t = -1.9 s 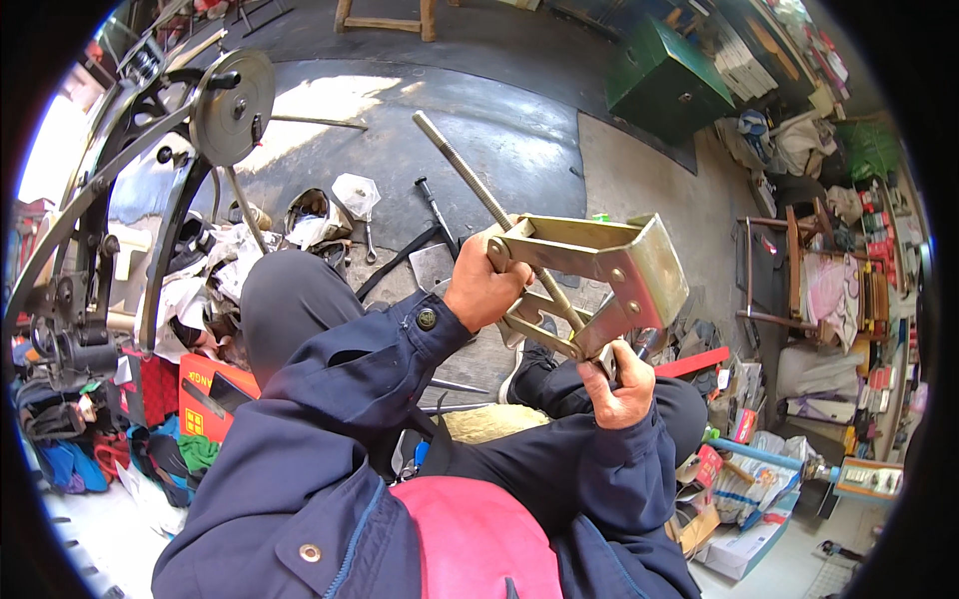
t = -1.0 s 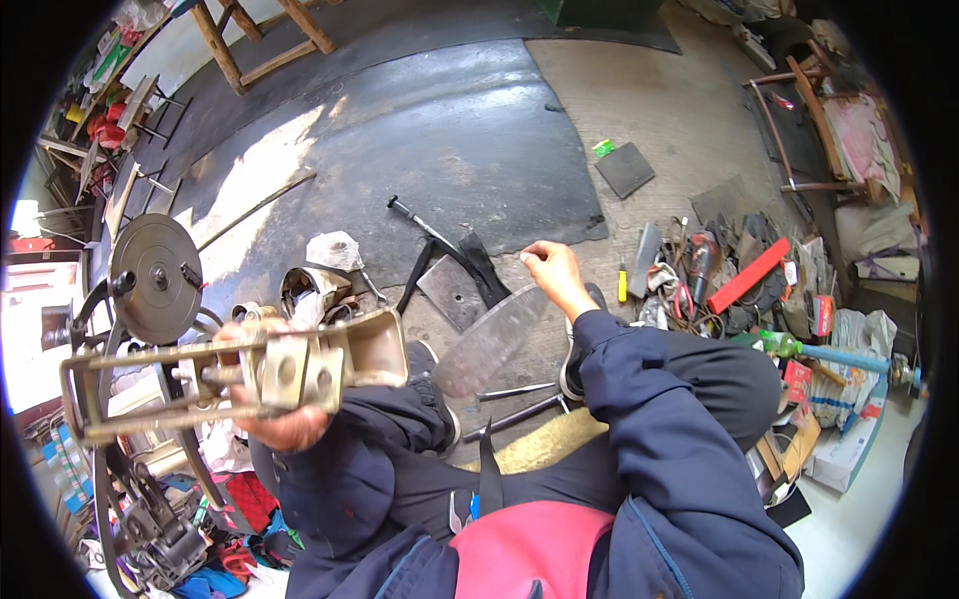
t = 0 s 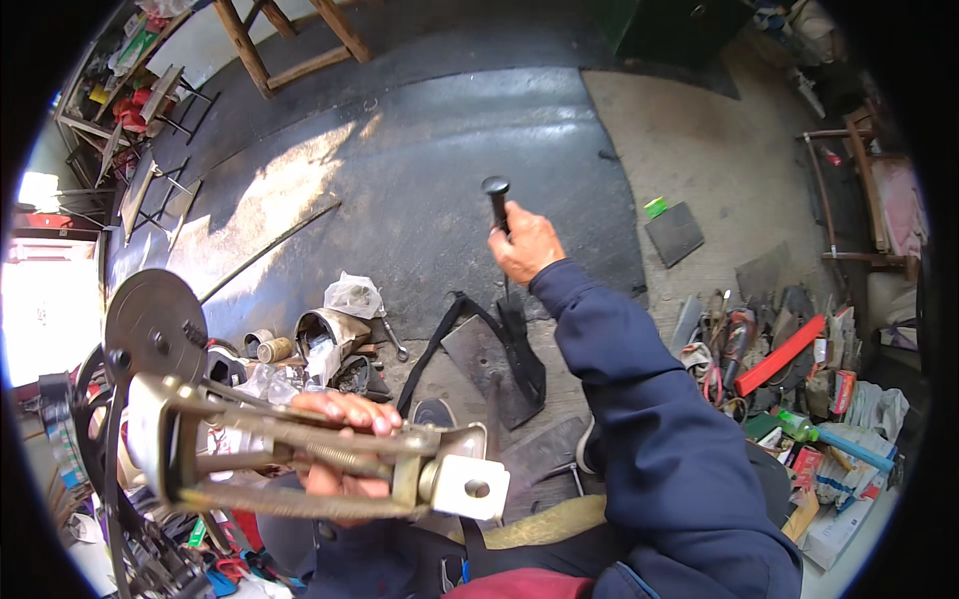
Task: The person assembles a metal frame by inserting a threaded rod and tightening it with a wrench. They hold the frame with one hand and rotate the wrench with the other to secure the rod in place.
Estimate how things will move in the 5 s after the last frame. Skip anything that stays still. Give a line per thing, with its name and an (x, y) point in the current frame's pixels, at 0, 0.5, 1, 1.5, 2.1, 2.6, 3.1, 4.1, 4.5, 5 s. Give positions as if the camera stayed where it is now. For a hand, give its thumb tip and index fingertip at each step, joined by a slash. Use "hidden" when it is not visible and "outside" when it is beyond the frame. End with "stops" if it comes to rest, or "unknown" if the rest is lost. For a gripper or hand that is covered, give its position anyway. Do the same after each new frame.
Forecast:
brass-coloured metal scissor jack frame with threaded rod: (307, 457) (502, 411) (493, 410) (533, 413) (559, 422) (564, 421) (563, 435) (572, 417) (570, 426) (586, 432)
long pointed steel tool with black handle: (502, 243) (772, 485) outside hidden outside outside outside outside (630, 506) (648, 507)
left hand: (345, 439)/(331, 415) (438, 410)/(429, 373) (437, 409)/(451, 392) (457, 407)/(472, 380) (468, 409)/(486, 384) (469, 412)/(488, 386) (467, 417)/(481, 397) (479, 412)/(479, 374) (477, 422)/(482, 390) (486, 423)/(494, 398)
right hand: (495, 227)/(505, 222) (797, 361)/(786, 350) unknown

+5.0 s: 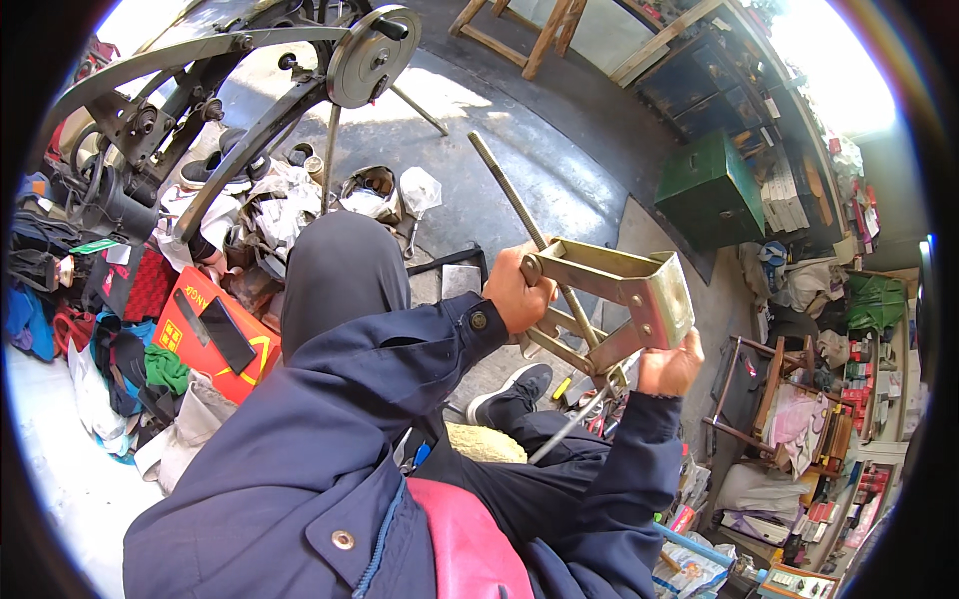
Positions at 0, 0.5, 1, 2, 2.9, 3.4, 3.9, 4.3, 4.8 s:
brass-coloured metal scissor jack frame with threaded rod: (599, 307) (604, 308) (602, 307) (602, 315) (608, 316) (602, 319) (597, 315) (609, 327) (607, 318)
long pointed steel tool with black handle: (602, 394) (604, 408) (589, 398) (613, 393) (596, 412) (598, 391) (608, 396) (622, 417) (592, 404)
right hand: (689, 321)/(676, 301) (571, 455)/(565, 446) (561, 421)/(489, 413) (702, 328)/(691, 315) (543, 463)/(542, 441) (536, 407)/(532, 381) (689, 324)/(680, 313) (639, 474)/(629, 460) (527, 438)/(550, 420)

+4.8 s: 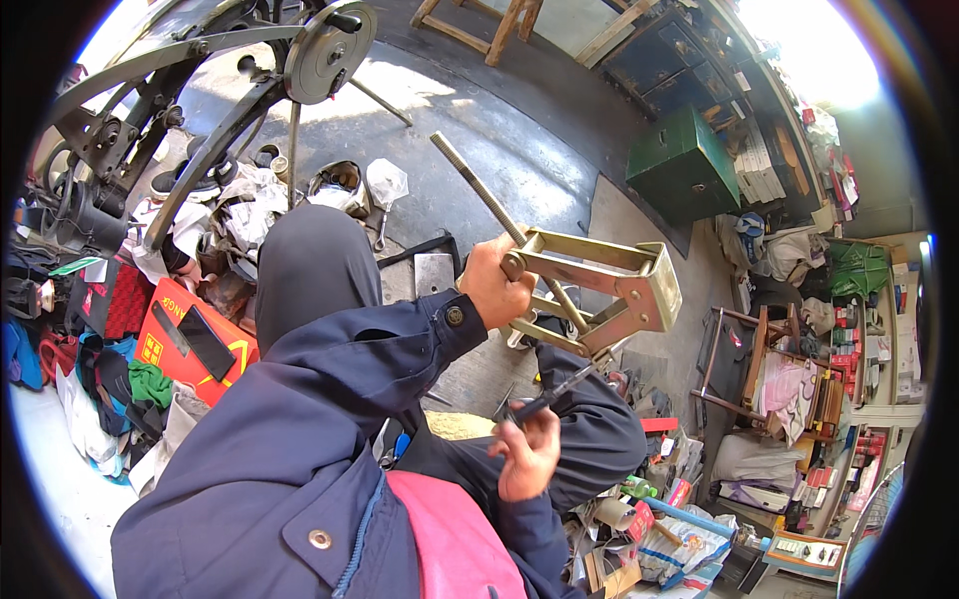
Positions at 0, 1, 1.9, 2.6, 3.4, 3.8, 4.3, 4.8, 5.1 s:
brass-coloured metal scissor jack frame with threaded rod: (580, 294) (580, 314) (576, 305) (578, 303) (571, 308) (572, 296) (570, 302) (571, 301) (571, 309)
long pointed steel tool with black handle: (572, 382) (592, 405) (605, 371) (578, 378) (609, 398) (580, 371) (585, 386) (588, 407) (573, 381)
left hand: (524, 271)/(538, 244) (525, 266)/(534, 264) (519, 274)/(535, 249) (518, 265)/(529, 264) (517, 259)/(528, 260) (514, 268)/(531, 241) (518, 261)/(529, 262) (515, 259)/(529, 256) (521, 265)/(529, 264)
right hand: (510, 421)/(532, 402) (604, 466)/(596, 449) (692, 345)/(687, 310) (505, 413)/(522, 411) (656, 439)/(653, 426) (504, 407)/(512, 407) (667, 303)/(644, 288) (565, 456)/(575, 456) (496, 386)/(497, 379)

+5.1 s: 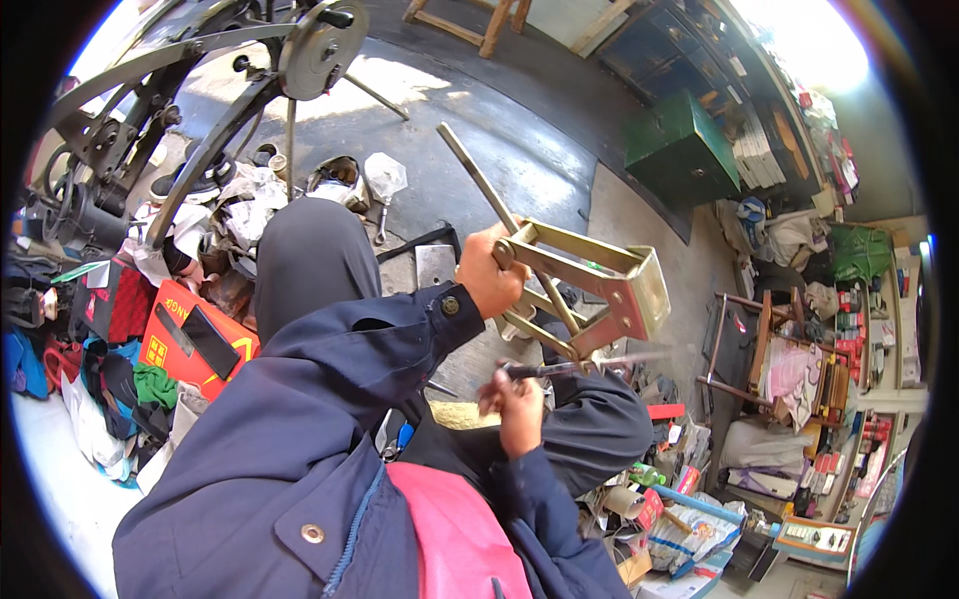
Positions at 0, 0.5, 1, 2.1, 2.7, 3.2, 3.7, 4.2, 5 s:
long pointed steel tool with black handle: (577, 367) (627, 352) (579, 367) (576, 384) (592, 375) (585, 389) (601, 367) (623, 380) (606, 375)
left hand: (521, 251)/(529, 249) (516, 249)/(527, 246) (517, 257)/(530, 226) (517, 249)/(527, 246) stops
right hand: (500, 374)/(501, 367) (714, 348)/(704, 316) (511, 411)/(535, 402) (517, 443)/(535, 440) (664, 300)/(646, 283) (537, 458)/(561, 452) (551, 339)/(543, 335) (710, 380)/(690, 372) (597, 311)/(588, 303)

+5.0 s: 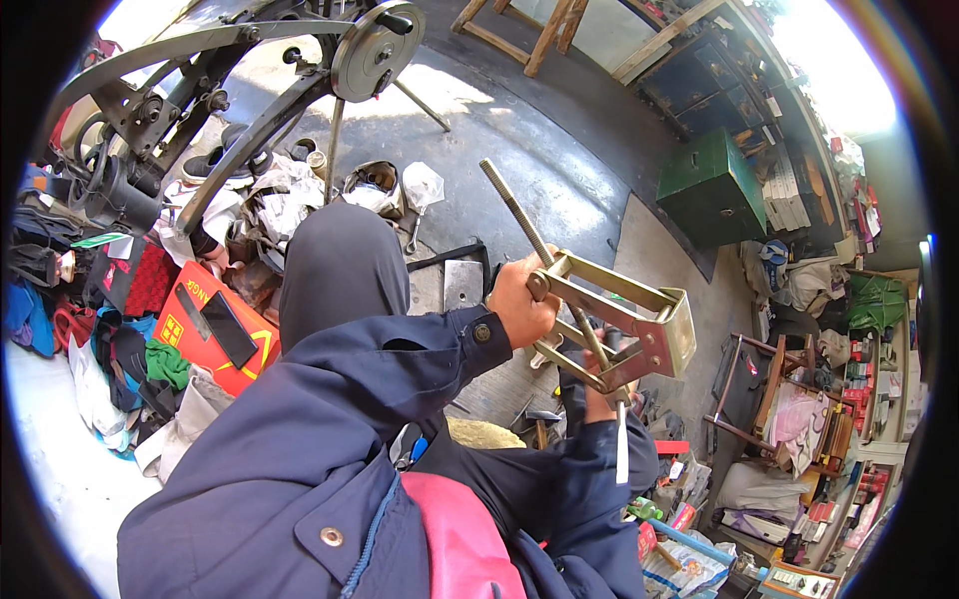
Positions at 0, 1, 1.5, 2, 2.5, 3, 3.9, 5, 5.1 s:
brass-coloured metal scissor jack frame with threaded rod: (599, 325) (600, 330) (601, 320) (591, 316) (595, 326) (558, 307) (517, 278) (628, 353) (625, 353)
long pointed steel tool with black handle: (620, 407) (613, 403) (647, 401) (607, 426) (600, 398) (587, 376) (557, 366) (620, 396) (587, 363)
left hand: (551, 285)/(560, 280) (554, 288)/(561, 282) (550, 281)/(562, 270) (547, 270)/(558, 265) (553, 277)/(559, 277) (529, 276)/(546, 261) (647, 335)/(672, 306) (674, 312)/(657, 304) (667, 308)/(650, 301)
right hand: (619, 344)/(611, 335) (552, 371)/(553, 365) (741, 406)/(726, 391) (589, 491)/(602, 476) (515, 404)/(521, 388) (537, 348)/(537, 345) (543, 338)/(552, 322) (564, 449)/(599, 438) (525, 425)/(556, 410)

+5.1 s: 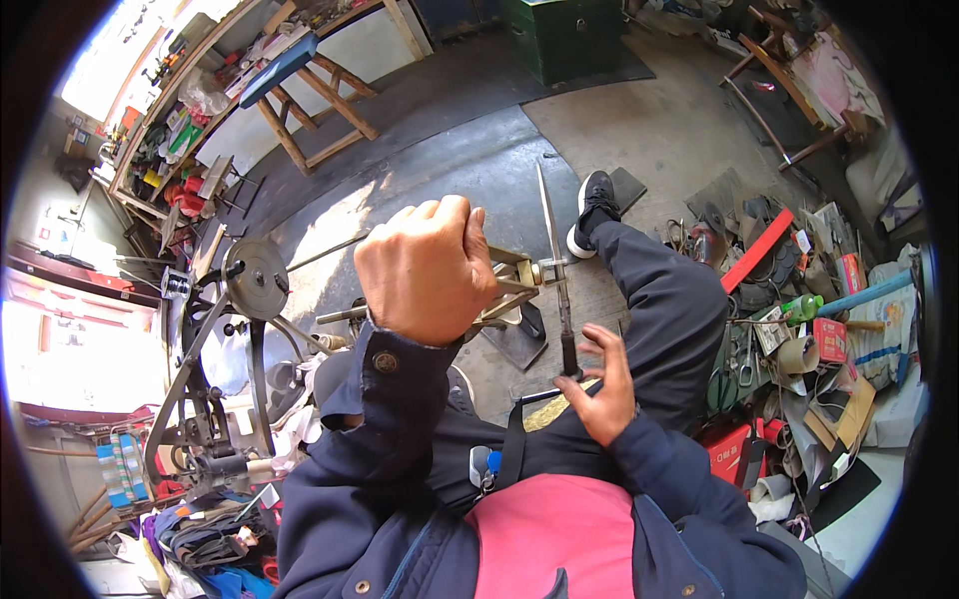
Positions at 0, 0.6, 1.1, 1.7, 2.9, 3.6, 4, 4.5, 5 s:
brass-coloured metal scissor jack frame with threaded rod: (491, 282) (482, 288) (508, 285) (490, 289) (483, 299) (448, 290) (454, 288) (468, 286) (467, 288)
long pointed steel tool with black handle: (560, 285) (562, 250) (575, 304) (572, 298) (577, 290) (592, 328) (550, 273) (581, 296) (547, 288)
left hand: (477, 216)/(460, 231) (480, 228)/(464, 242) (511, 219)/(491, 235) (476, 233)/(457, 254) (480, 248)/(460, 263) (554, 248)/(532, 260) (428, 218)/(423, 241) (446, 227)/(436, 250) (442, 229)/(434, 247)
right hand: (563, 379)/(577, 343) (573, 142)/(538, 155) (573, 415)/(572, 394) (552, 326)/(526, 352) (566, 171)/(553, 176) (618, 366)/(603, 358) (550, 377)/(542, 357) (582, 283)/(555, 288) (535, 316)/(509, 344)

